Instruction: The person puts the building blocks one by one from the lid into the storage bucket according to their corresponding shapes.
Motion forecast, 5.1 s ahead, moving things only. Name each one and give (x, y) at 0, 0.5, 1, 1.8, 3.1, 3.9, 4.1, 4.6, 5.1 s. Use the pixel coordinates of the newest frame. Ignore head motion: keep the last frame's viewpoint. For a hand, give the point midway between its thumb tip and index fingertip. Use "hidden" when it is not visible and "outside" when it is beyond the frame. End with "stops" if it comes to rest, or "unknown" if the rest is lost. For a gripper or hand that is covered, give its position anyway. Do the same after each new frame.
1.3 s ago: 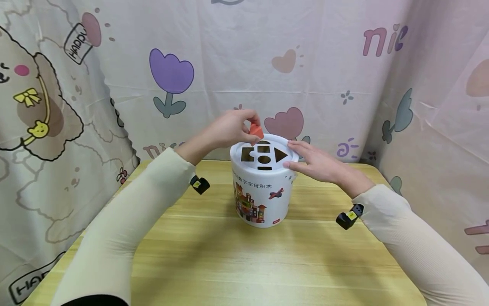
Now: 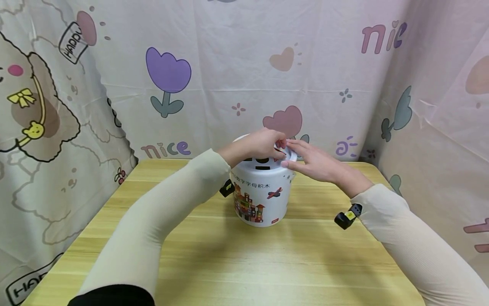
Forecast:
pink semicircular block: (133, 228) (133, 228) (133, 228) (133, 228) (133, 228) (133, 226) (132, 225) (133, 205) (151, 179)
left hand: (281, 153) (270, 149) (241, 156) (185, 183) (128, 225) (130, 230) (127, 229) (133, 207) (150, 180)

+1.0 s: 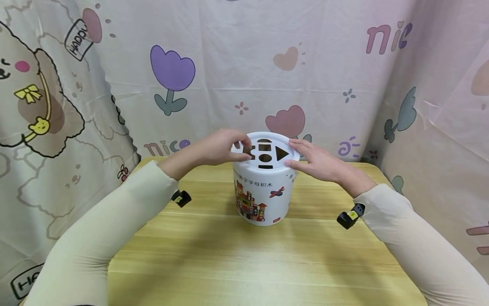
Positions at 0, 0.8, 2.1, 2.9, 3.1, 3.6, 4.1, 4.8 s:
pink semicircular block: (136, 225) (136, 225) (136, 225) (136, 223) (135, 222) (136, 202) (155, 177) (196, 143)
left hand: (245, 155) (188, 180) (131, 222) (132, 227) (130, 226) (136, 204) (153, 177) (195, 144)

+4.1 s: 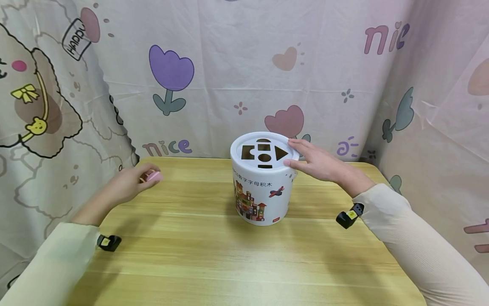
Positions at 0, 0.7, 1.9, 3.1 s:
pink semicircular block: (154, 177) (196, 143) (250, 124) (264, 134)
left hand: (152, 177) (195, 144) (248, 124) (263, 137)

